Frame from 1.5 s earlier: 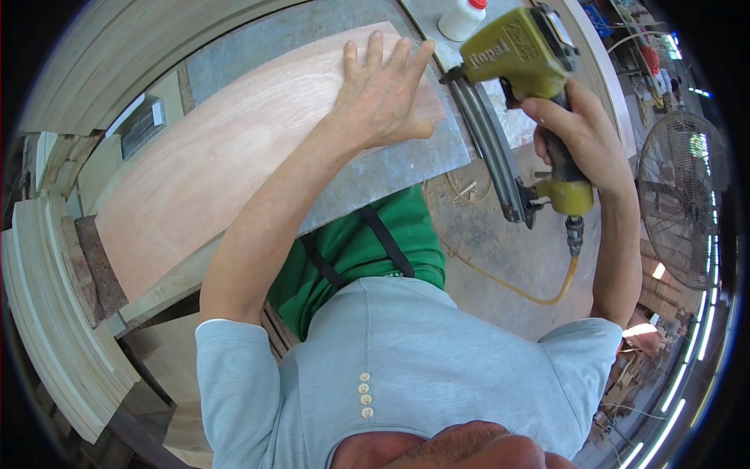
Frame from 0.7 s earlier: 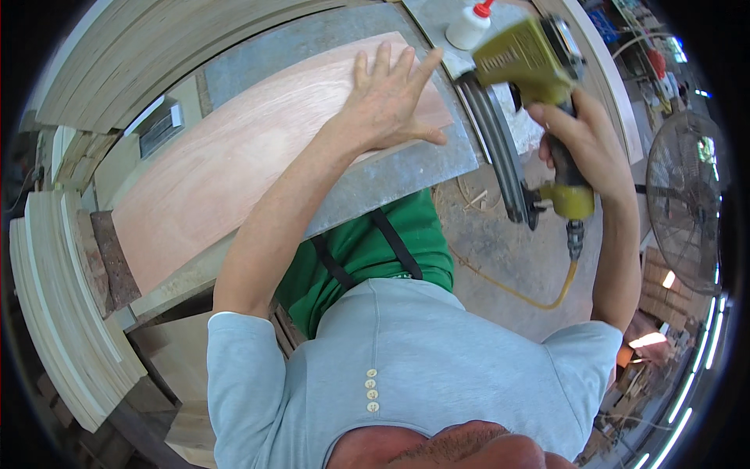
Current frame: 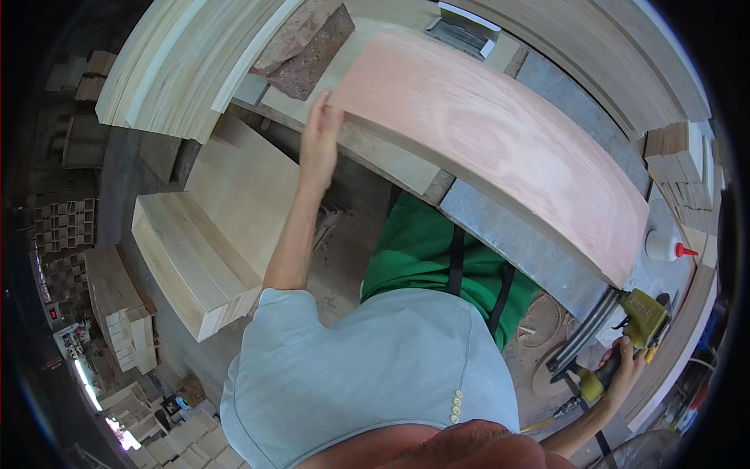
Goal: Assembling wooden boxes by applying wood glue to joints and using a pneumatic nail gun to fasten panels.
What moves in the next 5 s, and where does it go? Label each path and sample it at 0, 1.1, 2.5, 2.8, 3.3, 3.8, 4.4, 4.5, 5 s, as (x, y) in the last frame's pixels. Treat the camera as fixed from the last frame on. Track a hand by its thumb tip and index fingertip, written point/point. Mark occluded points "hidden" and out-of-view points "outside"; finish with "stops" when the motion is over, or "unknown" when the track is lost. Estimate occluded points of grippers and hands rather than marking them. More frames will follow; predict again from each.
olive-green pneumatic nail gun: (619, 338) (493, 149) (453, 78) (449, 73) (452, 78) (548, 200) (529, 203) (527, 201) (584, 260)
long wooden box with plywood bottom: (516, 147) (469, 119) (475, 114) (477, 114) (478, 117) (493, 122) (489, 124) (490, 124) (513, 144)
left hand: (337, 108)/(329, 92) (394, 136)/(406, 102) (397, 138)/(397, 108) (399, 140)/(398, 108) (397, 138)/(397, 108) (395, 137)/(395, 107) (393, 136)/(393, 106) (393, 136)/(393, 106) (387, 135)/(385, 106)
right hand: (629, 336)/(624, 340) (502, 157)/(521, 157) (445, 74)/(464, 76) (439, 70)/(457, 70) (437, 72)/(461, 72) (549, 208)/(560, 201) (521, 209)/(535, 206) (521, 210)/(534, 205) (584, 269)/(591, 265)

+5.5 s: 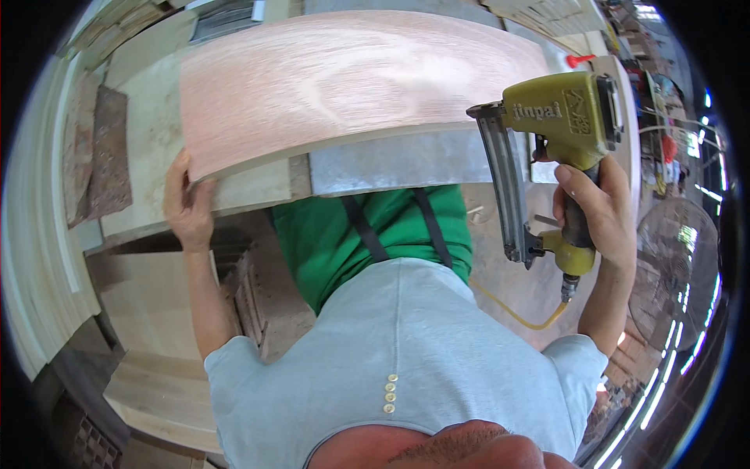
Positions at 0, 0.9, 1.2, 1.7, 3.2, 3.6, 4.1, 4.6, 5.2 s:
olive-green pneumatic nail gun: (551, 164) (589, 164) (586, 162) (586, 162) hidden hidden hidden hidden hidden
long wooden box with plywood bottom: (357, 84) (373, 88) (370, 86) (363, 89) (360, 168) (349, 197) outside (185, 388) (214, 337)
left hand: (209, 178)/(186, 154) (198, 183)/(175, 160) (197, 184)/(172, 161) (194, 183)/(168, 161) (226, 172)/(198, 153) (203, 187)/(144, 171) (197, 405)/(192, 402) (280, 371)/(278, 365) (304, 345)/(306, 340)
right hand: (559, 169)/(557, 160) (596, 162)/(596, 164) (589, 161)/(588, 161) (590, 161)/(588, 160) (539, 119)/(536, 107) (551, 87)/(546, 75) (514, 22)/outside unknown

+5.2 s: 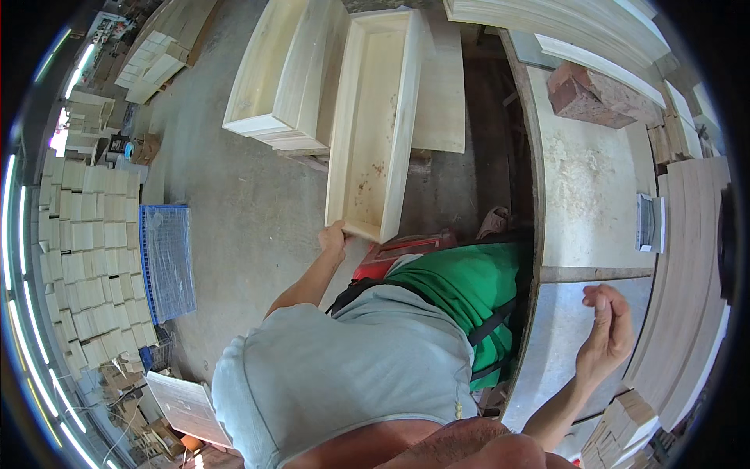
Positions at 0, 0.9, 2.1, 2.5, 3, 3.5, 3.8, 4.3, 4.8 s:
long wooden box with plywood bottom: (375, 127) (366, 68) (458, 108) stops
pair of small wooden end panels: hidden hidden (643, 429) (643, 429) (643, 429) (645, 427) (646, 426) (614, 426) (605, 390)
left hand: (342, 219)/(344, 222) (340, 122)/(342, 129) (510, 186)/(504, 189) (642, 187)/(650, 181) (623, 213)/(632, 212) (538, 279)/(551, 276) (539, 288)/(550, 284) (584, 415)/(617, 392) (576, 396)/(614, 384)
right hand: (602, 298)/(598, 291) (555, 334)/(549, 339) (564, 370)/(557, 372) (543, 401)/(548, 395) (589, 442)/(589, 444) (640, 415)/(633, 438) (642, 417)/(633, 440) (584, 432)/(595, 429) (556, 414)/(570, 416)

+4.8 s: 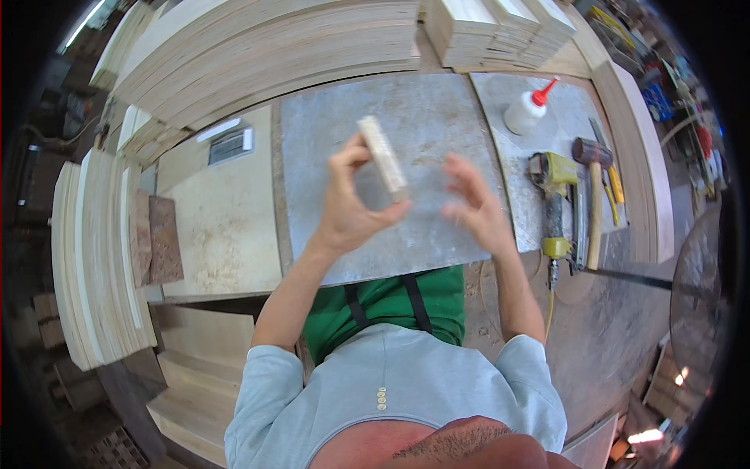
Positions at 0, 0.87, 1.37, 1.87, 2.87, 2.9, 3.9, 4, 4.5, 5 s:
pair of small wooden end panels: (382, 161) (344, 178) (359, 180) stops
white glue bottle with red nozzle: (526, 111) (515, 116) (557, 106) (480, 90) (399, 110) (398, 110) (433, 151) (441, 128) (394, 86) (430, 138)
left hand: (406, 202)/(368, 152) (372, 209)/(332, 177) (388, 211)/(347, 177) stops
right hand: (449, 204)/(457, 166) (535, 132)/(534, 96) (588, 134)/(573, 81) (531, 114)/(522, 52) (417, 114)/(429, 66) (416, 113)/(429, 66) (459, 155)/(466, 98) (462, 132)/(470, 82) (411, 90)/(423, 53) (446, 149)/(457, 92)

